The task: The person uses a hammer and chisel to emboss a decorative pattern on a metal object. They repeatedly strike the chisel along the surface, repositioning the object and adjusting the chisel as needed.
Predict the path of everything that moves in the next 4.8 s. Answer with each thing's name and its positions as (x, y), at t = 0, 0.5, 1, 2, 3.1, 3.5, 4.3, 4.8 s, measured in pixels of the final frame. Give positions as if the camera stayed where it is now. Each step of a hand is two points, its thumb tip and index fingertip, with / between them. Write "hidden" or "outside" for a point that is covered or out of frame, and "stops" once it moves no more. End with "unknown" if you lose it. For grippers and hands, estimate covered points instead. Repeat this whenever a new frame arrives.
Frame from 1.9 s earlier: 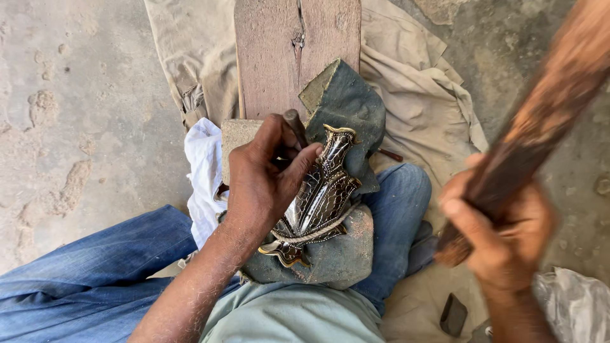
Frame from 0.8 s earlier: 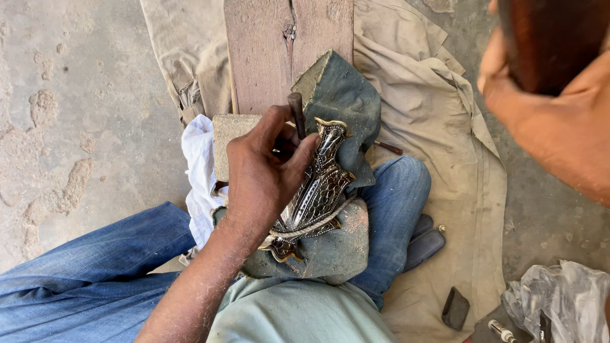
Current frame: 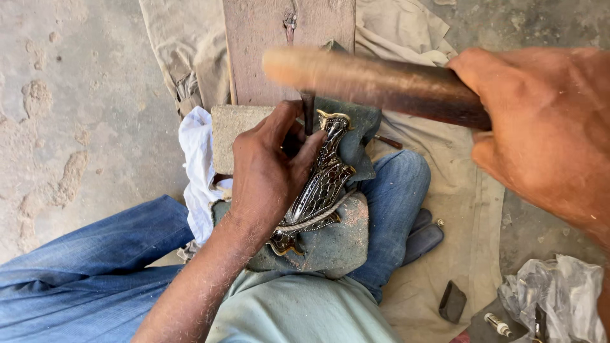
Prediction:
wooden mallet stick: (410, 90) (401, 84) (452, 64) (432, 89) (462, 115) (504, 268) (494, 132) (532, 103)
small metal chisel: (309, 114) (305, 121) (311, 124) (315, 136) (318, 156) (192, 177) (279, 103) (287, 106)
left hand: (320, 137)/(303, 118) (321, 145)/(303, 125) (324, 148)/(308, 118) (323, 156)/(318, 126) (315, 174)/(310, 154) (216, 194)/(207, 186) (284, 130)/(280, 87) (284, 135)/(286, 90)
right hand: (463, 115)/(454, 74) (463, 129)/(451, 81) (464, 125)/(467, 92) (458, 149)/(460, 119) (480, 173)/(489, 151) (370, 221)/(389, 217) (413, 178)/(446, 135) (451, 139)/(469, 119)

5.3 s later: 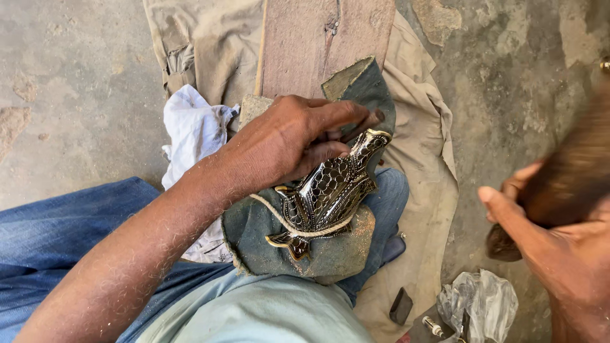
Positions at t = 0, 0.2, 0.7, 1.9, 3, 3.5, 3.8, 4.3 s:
wooden mallet stick: (567, 181) (502, 151) (546, 148) (487, 163) (527, 149) (536, 152) (452, 174) (525, 153)
small metal chisel: (362, 127) (358, 140) (360, 145) (350, 148) (346, 143) (349, 148) (347, 150) (343, 151)
left hand: (344, 154)/(366, 115) (350, 157)/(370, 120) (349, 162)/(368, 129) (342, 170)/(363, 137) (340, 168)/(364, 135) (338, 168)/(359, 137) stops
right hand: (487, 197)/(502, 195) (476, 200)/(491, 198) (467, 208)/(490, 184) (461, 204)/(481, 190) (472, 203)/(489, 202) (472, 212)/(485, 200) (469, 215)/(482, 200) (462, 205)/(479, 203)

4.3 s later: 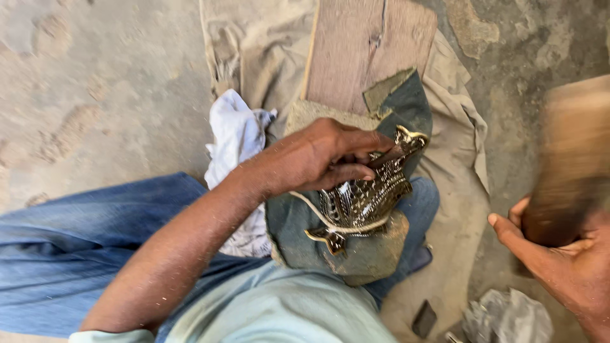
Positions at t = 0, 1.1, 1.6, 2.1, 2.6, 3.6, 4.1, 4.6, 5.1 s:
wooden mallet stick: (570, 176) (573, 217) (498, 182) (567, 230) outside (570, 164) (482, 148) (484, 146) (525, 147)
small metal chisel: (385, 158) (385, 167) (364, 158) (360, 113) (351, 112) (399, 144) (398, 145) (405, 151) (401, 157)
left hand: (376, 177)/(399, 145) (372, 185)/(397, 157) (371, 173)/(387, 142) (363, 141)/(349, 120) (359, 135)/(345, 111) (395, 171)/(405, 130) (394, 172)/(404, 131) (398, 177)/(411, 141) (394, 179)/(404, 146)
right hand: (497, 223)/(515, 223) (499, 229)/(519, 223) (489, 236)/(503, 221) (468, 237)/(482, 229) (534, 139)/(560, 97) (504, 194)/(517, 190) (501, 195)/(508, 164) (495, 185)/(508, 169) (484, 197)/(495, 183)

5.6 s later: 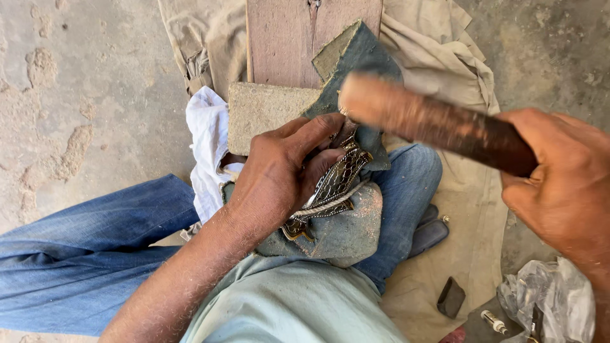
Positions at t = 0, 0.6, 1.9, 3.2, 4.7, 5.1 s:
wooden mallet stick: (457, 129) (441, 132) (451, 134) (522, 109) (505, 121) (512, 121)
small metal chisel: (344, 131) (339, 140) (339, 145) (335, 150) (334, 160) (332, 161)
left hand: (342, 155)/(344, 120) (339, 159)/(339, 123) (337, 168)/(341, 136) (329, 175)/(334, 144) (323, 183)/(329, 153) (321, 183)/(327, 153)
right hand: (489, 158)/(492, 126) (473, 156)/(476, 120) (483, 176)/(495, 151) (488, 173)/(496, 155) (472, 178)/(482, 160) (480, 186)/(488, 168)

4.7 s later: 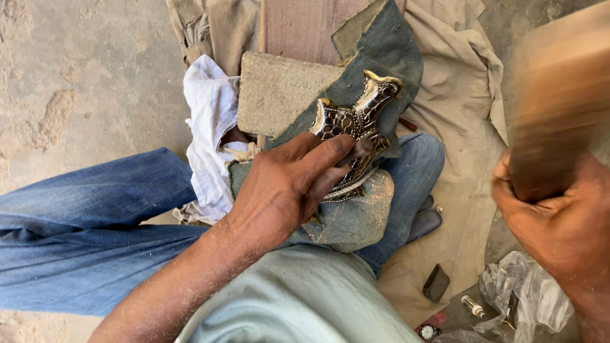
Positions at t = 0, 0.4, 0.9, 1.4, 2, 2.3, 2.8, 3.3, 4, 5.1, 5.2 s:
wooden mallet stick: (558, 119) (562, 120) (475, 159) (550, 135) (434, 229) (394, 275) stops
small metal chisel: (359, 150) (357, 150) (357, 151) (347, 155) (228, 125) (219, 80) (267, 11) (265, 142) (281, 143) (301, 156) (301, 161)
patterned black and brass ornament: (347, 151) (347, 151) (347, 151) (347, 151) (347, 151) (347, 151) (347, 151) (336, 157) (413, 167) (365, 211) (366, 216)
beige stone block: (281, 94) (281, 94) (281, 94) (281, 94) (281, 94) (288, 95) (313, 62) (314, 35) stops
dark green cloth: (345, 93) (345, 93) (345, 93) (345, 93) (345, 93) (345, 93) (364, 88) (367, 97) stops
thin rope loop: (335, 193) (335, 193) (335, 193) (335, 193) (335, 193) (335, 193) (335, 193) (305, 213) (348, 190) (348, 161) (352, 166)
left hand: (344, 173)/(355, 141) (342, 174)/(352, 141) (340, 177)/(347, 144) (334, 181)/(342, 151) (252, 143)/(230, 126) (257, 73)/(239, 53) (299, 18)/(284, 14) (296, 131)/(299, 122) (303, 147)/(307, 131) (318, 174)/(329, 153) (315, 178)/(328, 158)
right hand: (497, 174)/(512, 157) (503, 183)/(515, 165) (509, 180)/(524, 157) (494, 167)/(515, 157) (422, 250)/(440, 224) (420, 201)/(437, 171) (414, 108)/(428, 71) (380, 156)/(385, 130) (440, 165)/(451, 152) (343, 250)/(385, 265) (330, 258)/(361, 273)

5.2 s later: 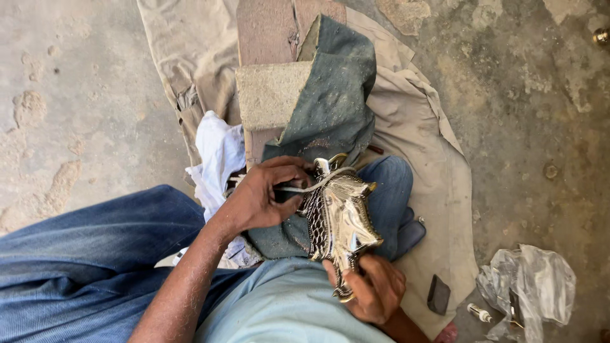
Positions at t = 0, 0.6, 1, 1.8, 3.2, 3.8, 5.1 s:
wooden mallet stick: (376, 268) (376, 268) (376, 268) (376, 268) (376, 268) (375, 257) (278, 2)
small metal chisel: (285, 191) (296, 172) (271, 201) (274, 182) (264, 185) (240, 129) (258, 126)
patterned black and brass ornament: (341, 221) (309, 220) (301, 203) (282, 192) (272, 198) (283, 194) (283, 194)
dark green cloth: (326, 131) (326, 131) (326, 131) (326, 131) (321, 154) (327, 150) (327, 150)
thin rope loop: (321, 182) (329, 167) (323, 226) (315, 206) (298, 222) stops
left hand: (298, 203)/(305, 185) (305, 181)/(302, 171) (301, 246)/(305, 207) (291, 220)/(286, 193) (282, 216)/(279, 197) (244, 145)/(247, 129) (271, 128)/(264, 115)
right hand: (322, 270)/(348, 272) (303, 278)/(302, 274) (307, 272)/(303, 264) (290, 251)/(281, 238) (324, 96)/(329, 78) (371, 274)/(384, 220) (371, 107)/(356, 70)

